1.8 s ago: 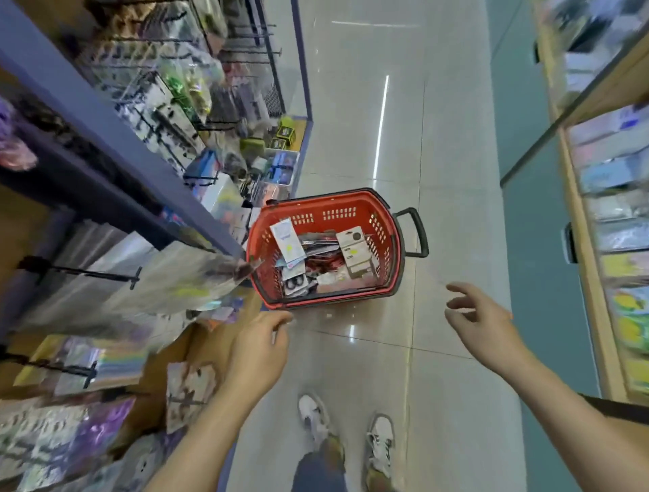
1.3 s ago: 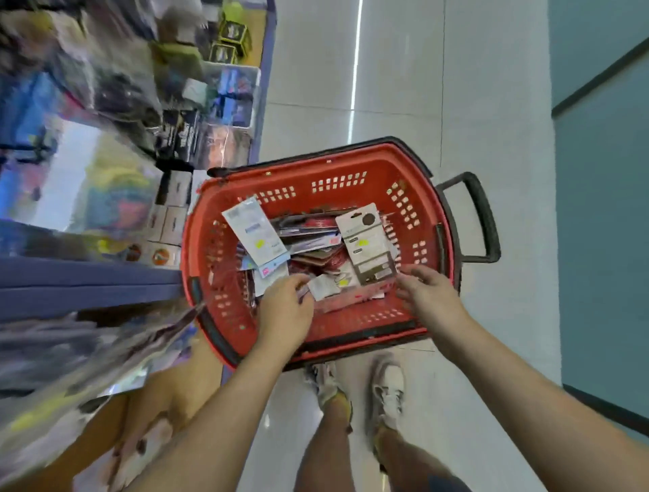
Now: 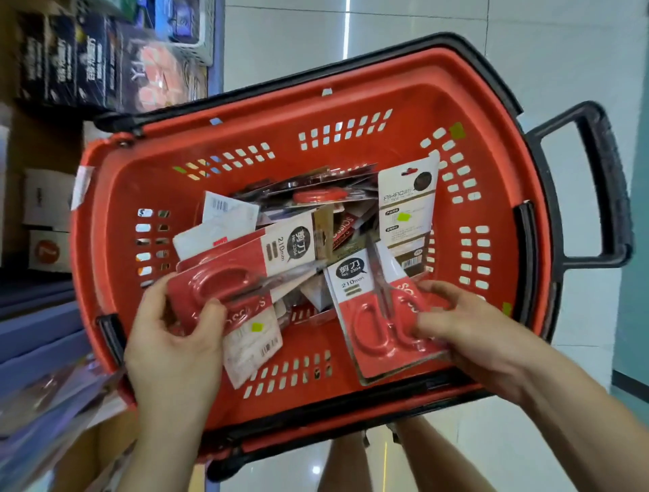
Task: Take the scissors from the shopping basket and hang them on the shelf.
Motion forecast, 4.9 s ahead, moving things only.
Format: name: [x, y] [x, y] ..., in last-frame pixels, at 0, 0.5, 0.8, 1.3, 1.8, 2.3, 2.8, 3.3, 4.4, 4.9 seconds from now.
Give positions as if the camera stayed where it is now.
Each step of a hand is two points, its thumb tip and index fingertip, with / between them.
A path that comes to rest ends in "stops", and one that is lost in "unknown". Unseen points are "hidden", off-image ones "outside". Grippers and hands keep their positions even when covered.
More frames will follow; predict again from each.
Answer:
red scissors on red-white card: [248, 269] [230, 302] [194, 297] [281, 221] [171, 348] hidden hidden hidden hidden hidden
red scissors on red-white card: [383, 309] [401, 269] [388, 240] [387, 236] [439, 295] hidden hidden hidden hidden hidden
left hand: [216, 294]/[199, 273] [212, 319]/[202, 298] [202, 430]/[142, 321] [321, 386]/[296, 269] [249, 374]/[192, 268] unknown
right hand: [395, 343]/[393, 295] [433, 364]/[402, 276] [396, 348]/[399, 228] [357, 262]/[353, 222] [433, 311]/[498, 46] unknown

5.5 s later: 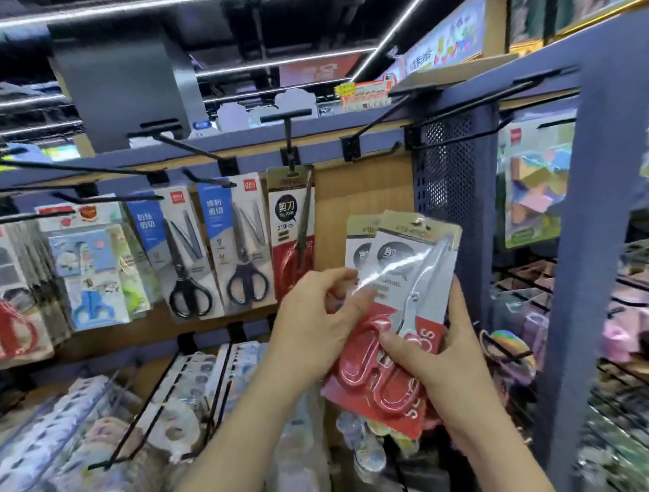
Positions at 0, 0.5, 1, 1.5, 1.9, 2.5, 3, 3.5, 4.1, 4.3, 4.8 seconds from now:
red scissors on red-white card: [398, 323] [353, 321] [320, 281] [314, 275] [307, 254] [303, 234] [291, 196] [291, 196] hidden hidden hidden
red scissors on red-white card: [360, 254] [410, 328] [384, 294] [372, 288] [400, 299] [391, 313] [360, 316] [339, 322] [317, 270] [316, 276] [298, 257]
red scissors on blue-white Deli card: hidden hidden hidden hidden [376, 249] [352, 248] [334, 204] [369, 235] [382, 250] [386, 254] [395, 265]
left hand: [372, 286]/[363, 270] [323, 289]/[323, 298] [291, 152]/[288, 154] [294, 221]/[263, 165] [294, 259]/[275, 209] [280, 242]/[270, 206] [327, 226]/[306, 193] [308, 229]/[299, 216] [284, 151]/[288, 150] [284, 161]/[290, 158] [283, 255]/[250, 195]
right hand: [373, 339]/[419, 264] [369, 365]/[365, 334] [336, 352]/[338, 323] [329, 321]/[328, 304] [385, 300]/[375, 296] [386, 320]/[450, 239] [362, 338]/[386, 265] [343, 341]/[352, 286] [333, 291]/[325, 284] [327, 287]/[319, 286] [385, 281]/[384, 270]

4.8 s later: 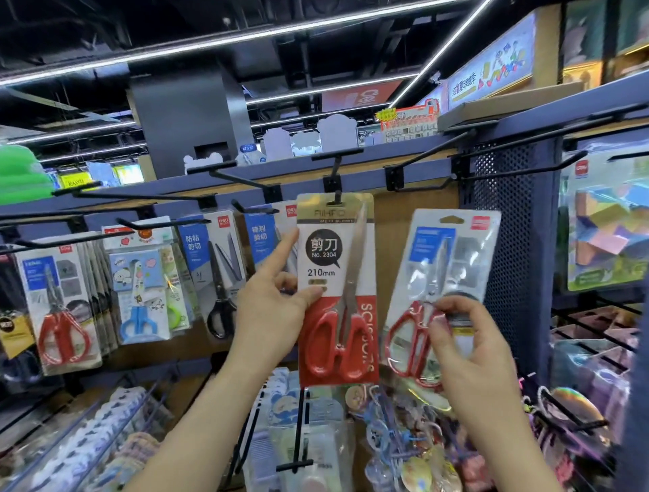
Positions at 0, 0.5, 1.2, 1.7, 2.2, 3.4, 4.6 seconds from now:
red scissors on red-white card: [338, 289] [338, 263] [315, 280] hidden hidden hidden hidden
red scissors on blue-white Deli card: [441, 304] [431, 320] [263, 360] outside outside outside hidden
left hand: [322, 285]/[293, 223] [325, 263]/[304, 220] [186, 319]/[195, 307] outside outside outside outside
right hand: [429, 321]/[429, 310] [440, 352]/[441, 323] [329, 405]/[315, 398] outside outside outside outside

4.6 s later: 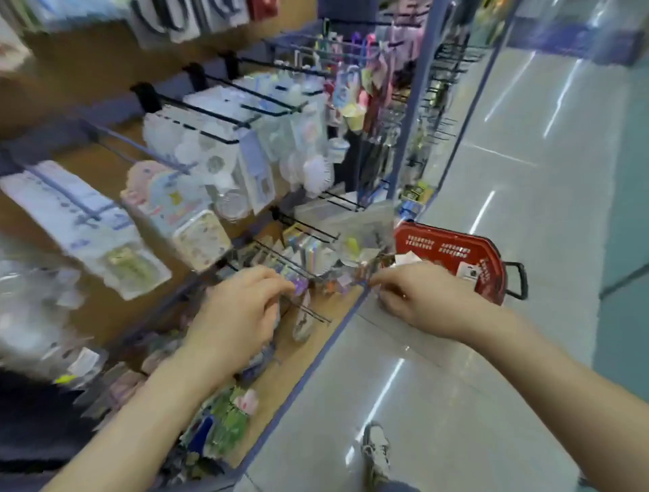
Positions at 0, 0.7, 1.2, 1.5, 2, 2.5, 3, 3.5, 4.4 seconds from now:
light blue scissors pack: hidden [406, 266] [406, 266] [409, 264] [405, 254] [438, 256] [429, 230] [445, 238] [465, 169]
black scissors pack: hidden [415, 275] [415, 275] [411, 285] [408, 264] [443, 270] [454, 262] [457, 232] [480, 145]
red scissors on red-white card: hidden [468, 282] [468, 282] [469, 280] [470, 281] [454, 262] [458, 263] [465, 240] [504, 180]
left hand: [269, 302]/[288, 292] [426, 262]/[422, 255] [428, 265]/[417, 265] [423, 275]/[399, 263] [407, 257]/[407, 260] [434, 256]/[427, 246] [421, 228]/[424, 226] [451, 226]/[453, 230] [435, 166]/[434, 159]
right hand: [379, 289]/[362, 284] [525, 286]/[537, 274] [470, 269]/[481, 267] [449, 281]/[473, 284] [468, 280]/[471, 278] [461, 248]/[449, 255] [454, 258]/[454, 254] [461, 226]/[461, 232] [493, 156]/[481, 149]

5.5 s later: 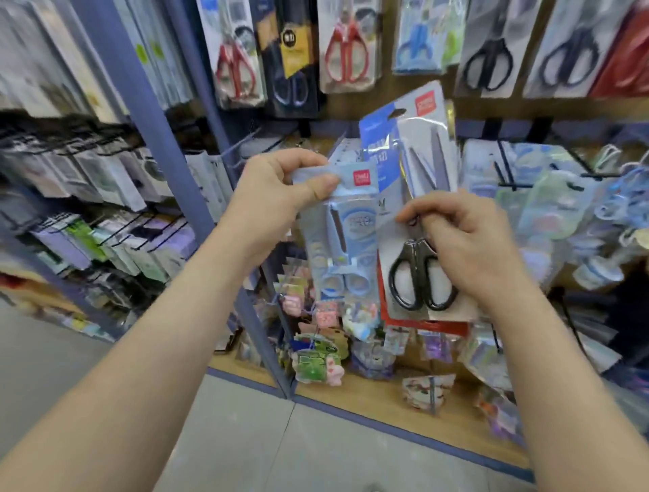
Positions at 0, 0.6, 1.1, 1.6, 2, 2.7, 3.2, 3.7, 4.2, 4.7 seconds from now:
light blue scissors pack: [340, 233] [356, 58] outside outside outside outside outside stops
black scissors pack: [416, 208] [416, 67] [469, 12] outside [491, 3] [484, 54] [506, 24] [497, 1] [466, 20] outside
red scissors on red-white card: [426, 320] [415, 158] [451, 108] [462, 82] [468, 110] [479, 140] [490, 125] [509, 106] [558, 87] [597, 25]
left hand: [340, 179]/[332, 172] outside outside outside outside [410, 1]/outside outside outside outside outside
right hand: [427, 217]/[396, 223] [372, 62]/[383, 72] [438, 7]/[440, 7] outside [457, 11]/[457, 5] [459, 54]/[455, 50] [486, 30]/outside [534, 29]/outside [552, 113]/[546, 66] [550, 51]/[540, 59]

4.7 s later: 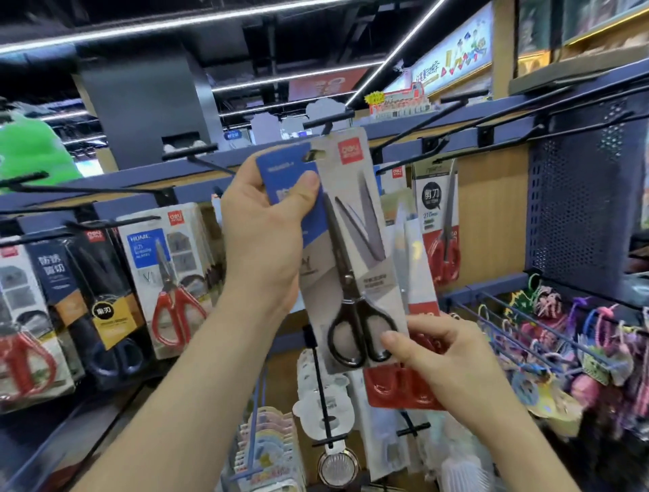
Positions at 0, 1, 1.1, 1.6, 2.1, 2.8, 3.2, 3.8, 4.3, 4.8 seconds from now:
black scissors pack: [340, 254] [340, 269] [334, 263] [325, 246] [335, 227] stops
red scissors on red-white card: [411, 309] [388, 314] [385, 304] [423, 293] [406, 311] [553, 233] [540, 242] [474, 225] [452, 219] [440, 224]
left hand: [308, 174]/[304, 155] [333, 278]/[316, 228] [323, 274]/[302, 226] [301, 281]/[295, 226] [383, 221]/[373, 212] [529, 128]/[528, 144] [515, 125]/[517, 144] [454, 229]/[438, 192] [424, 251]/[423, 217] [471, 333]/[498, 334]
right hand: [385, 339]/[378, 338] [374, 303]/[376, 332] [365, 292]/[366, 321] [419, 318]/[454, 257] [417, 366]/[418, 284] [583, 245]/[541, 289] [565, 242]/[528, 286] [486, 264]/[507, 226] [455, 260]/[472, 230] [562, 354]/[545, 349]

